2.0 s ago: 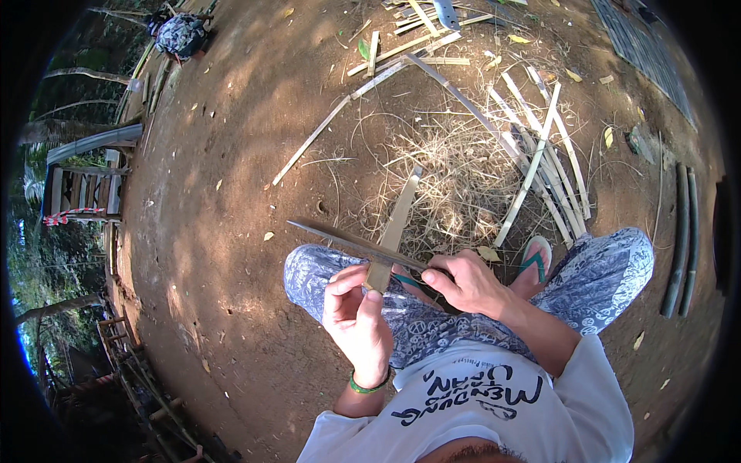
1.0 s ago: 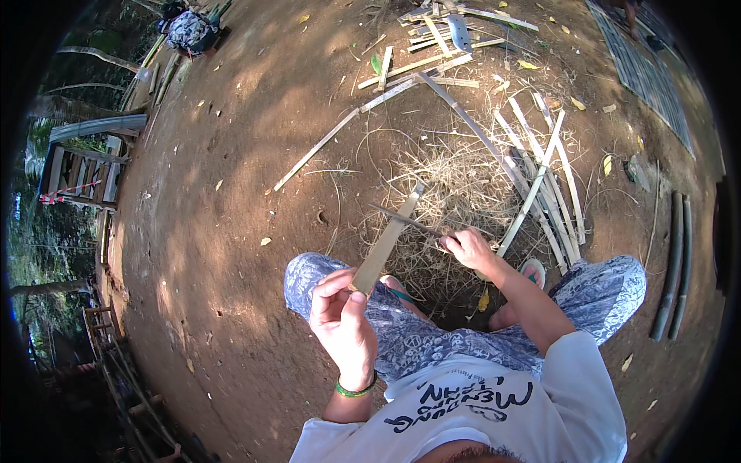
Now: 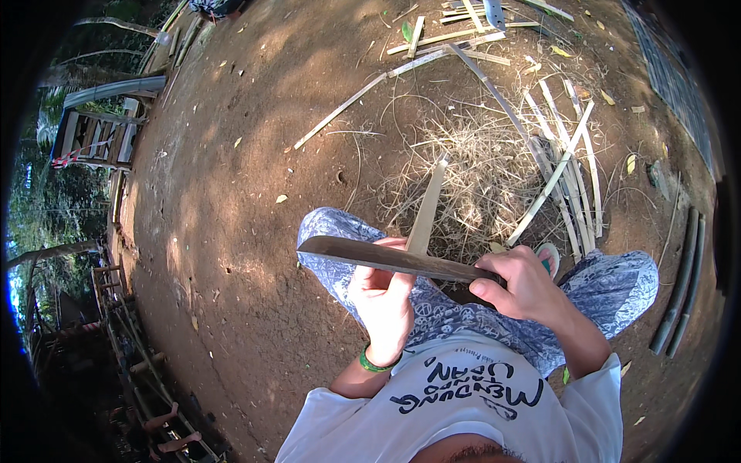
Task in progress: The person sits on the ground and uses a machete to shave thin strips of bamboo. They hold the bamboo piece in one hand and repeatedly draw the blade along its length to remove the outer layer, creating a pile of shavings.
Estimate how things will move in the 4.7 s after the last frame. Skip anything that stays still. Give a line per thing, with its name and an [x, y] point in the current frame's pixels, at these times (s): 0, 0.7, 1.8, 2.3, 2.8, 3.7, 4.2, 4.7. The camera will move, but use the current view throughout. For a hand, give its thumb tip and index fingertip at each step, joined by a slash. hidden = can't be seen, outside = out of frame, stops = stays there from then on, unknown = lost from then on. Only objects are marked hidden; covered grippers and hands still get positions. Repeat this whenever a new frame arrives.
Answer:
machete with wooden handle: [405, 263] [399, 265] [399, 260] [404, 241] [417, 213] [431, 225] stops
left hand: [411, 262]/[401, 247] [415, 267]/[402, 252] [418, 263]/[406, 249] [420, 248]/[413, 235] [359, 261]/[374, 237] [364, 266]/[374, 254] [376, 258]/[387, 245] [392, 259]/[396, 245]
right hand: [468, 291]/[483, 282] [463, 292]/[482, 280] [457, 289]/[481, 272] [459, 285]/[472, 274] [457, 251]/[460, 263] [445, 225]/[454, 258] [450, 226]/[460, 261] [452, 227]/[463, 267]

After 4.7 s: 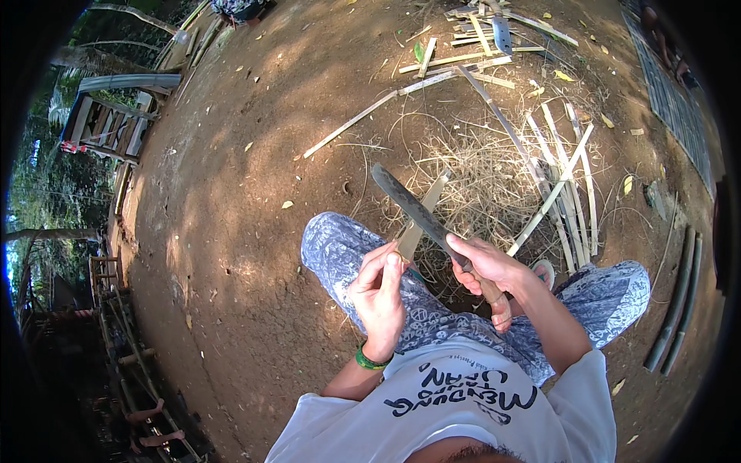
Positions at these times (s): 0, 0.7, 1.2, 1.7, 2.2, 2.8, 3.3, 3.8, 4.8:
machete with wooden handle: [435, 229] [422, 242] [418, 247] [421, 236] [392, 252] [436, 207] [451, 194] [455, 195] [460, 207]
flat bamboo strip: [426, 206] [425, 209] [426, 209] [429, 208] [425, 212] [422, 208] [417, 198] [409, 174] [435, 175]
left hand: [394, 258]/[398, 246] [392, 259]/[399, 247] [395, 260]/[399, 248] [402, 258]/[403, 246] [389, 260]/[383, 241] [376, 263]/[378, 246] [375, 255]/[376, 239] [338, 203]/[369, 207] [359, 150]/[390, 182]
right hand: [451, 234]/[460, 273] [444, 247]/[457, 287] [443, 255]/[457, 299] [445, 249]/[453, 285] [442, 287]/[438, 258] [460, 237]/[464, 237] [466, 219]/[471, 220] [460, 217]/[464, 209] [460, 247]/[471, 247]

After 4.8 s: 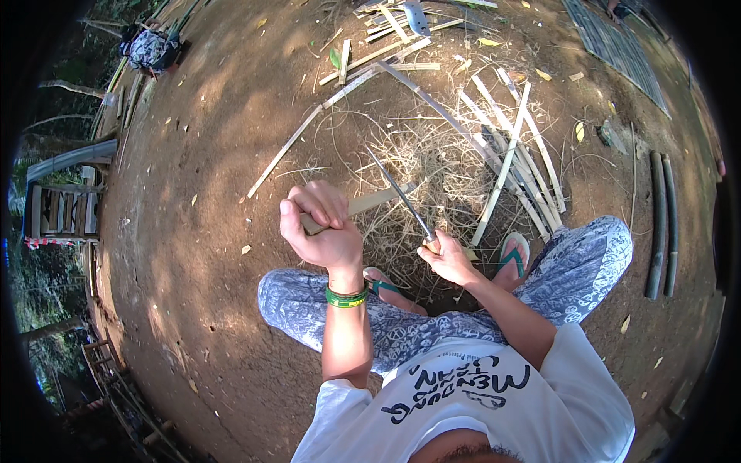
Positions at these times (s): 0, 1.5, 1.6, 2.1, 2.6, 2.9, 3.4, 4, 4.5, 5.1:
machete with wooden handle: [411, 208] [428, 206] [412, 200] [420, 190] [422, 205] [425, 193] [456, 93] [411, 43] [416, 88] [391, 191]
flat bamboo strip: [365, 203] [390, 204] [375, 208] [386, 195] [379, 202] [361, 217] [403, 216] [395, 144] [406, 150] [390, 153]
left hand: [277, 203]/[321, 223] [326, 201]/[356, 223] [314, 205]/[344, 226] [324, 170]/[351, 198] [312, 198]/[339, 220] [257, 241]/[296, 259] [349, 380]/[360, 326] [394, 183]/[402, 171] [421, 224]/[401, 183] [401, 226]/[382, 183]
right hand: [422, 248]/[433, 245] [442, 229]/[446, 230] [428, 237]/[434, 237] [434, 226]/[440, 228] [432, 233]/[438, 232] [429, 228]/[437, 236] [425, 126]/[434, 127] [450, 110]/[464, 110] [473, 137]/[484, 133] [461, 181]/[467, 174]

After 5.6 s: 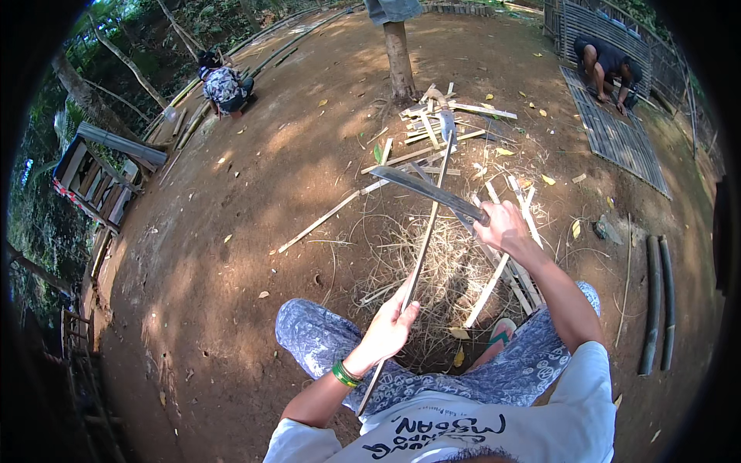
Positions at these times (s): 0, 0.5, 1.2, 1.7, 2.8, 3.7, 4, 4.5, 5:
machete with wooden handle: [438, 194] [423, 236] [452, 188] [517, 156] [413, 232] [426, 239] [435, 219] [507, 140] [456, 169]
flat bamboo strip: [421, 255] [412, 255] [419, 266] [384, 269] [410, 219] [413, 240] [417, 249] [413, 259] [405, 234]
left hand: [415, 300]/[413, 271] [411, 306]/[408, 273] [407, 328]/[405, 298] [383, 333]/[380, 305] [401, 268]/[414, 264] [395, 299]/[410, 299] [397, 311]/[411, 311] [389, 331]/[406, 319] [399, 274]/[406, 252]
right hand: [477, 224]/[484, 223] [467, 251]/[474, 243] [484, 220]/[488, 210] [524, 190]/[532, 196] [455, 237]/[461, 232] [474, 230]/[481, 228] [484, 219]/[490, 222] [519, 178]/[527, 185] [480, 211]/[491, 218]

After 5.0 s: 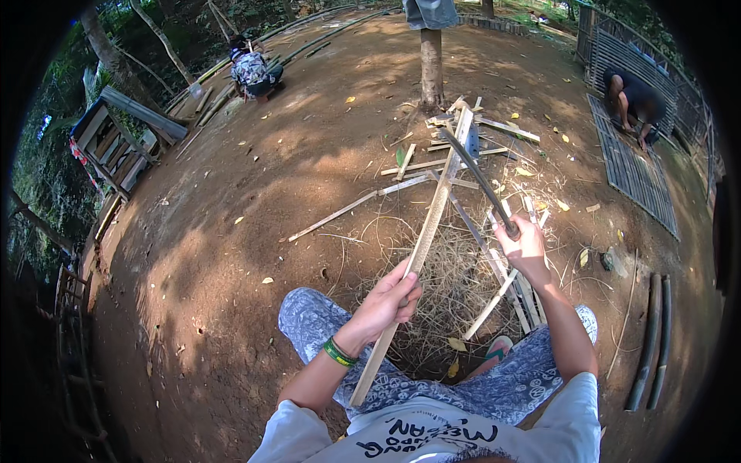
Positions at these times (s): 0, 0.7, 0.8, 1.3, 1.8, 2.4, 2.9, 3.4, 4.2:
machete with wooden handle: [480, 182] [434, 247] [452, 216] [436, 245] [431, 251] [435, 237] [475, 187] [467, 185] [419, 242]
flat bamboo strip: [425, 237] [438, 244] [432, 258] [431, 255] [424, 261] [424, 272] [422, 285] [405, 255] [414, 265]
left hand: [414, 275]/[424, 255] [424, 297]/[427, 269] [423, 305]/[426, 274] [418, 312]/[420, 282] [413, 320]/[413, 287] [416, 323]/[418, 296] [411, 331]/[415, 305] [395, 302]/[405, 288] [405, 314]/[414, 290]
right hand: [498, 226]/[508, 234] [482, 251]/[486, 235] [492, 240]/[498, 225] [487, 248]/[491, 242] [483, 262]/[487, 254] [486, 240]/[489, 237] [512, 211]/[513, 207] [493, 228]/[497, 230] [472, 257]/[479, 251]

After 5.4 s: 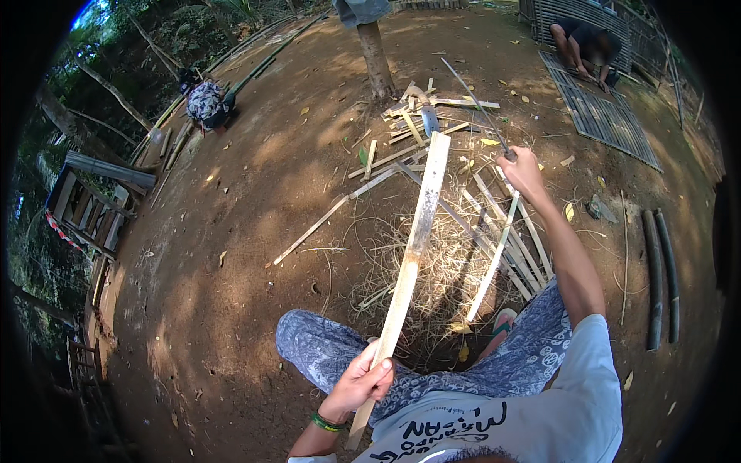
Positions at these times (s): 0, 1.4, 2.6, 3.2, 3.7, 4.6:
machete with wooden handle: [486, 116] [412, 220] [434, 177] [452, 167] [406, 271] [458, 168]
flat bamboo strip: [406, 280] [413, 250] [405, 268] [409, 274] [404, 251] [416, 253]
left hand: [388, 358]/[393, 332] [409, 295]/[407, 269] [389, 307]/[405, 292] [383, 330]/[404, 312] [406, 299]/[409, 287] [406, 320]/[404, 300]
right hand: [501, 159]/[508, 168] [458, 241]/[468, 237] [472, 206]/[481, 202] [491, 191]/[500, 191] [458, 272]/[465, 259] [486, 206]/[494, 208]

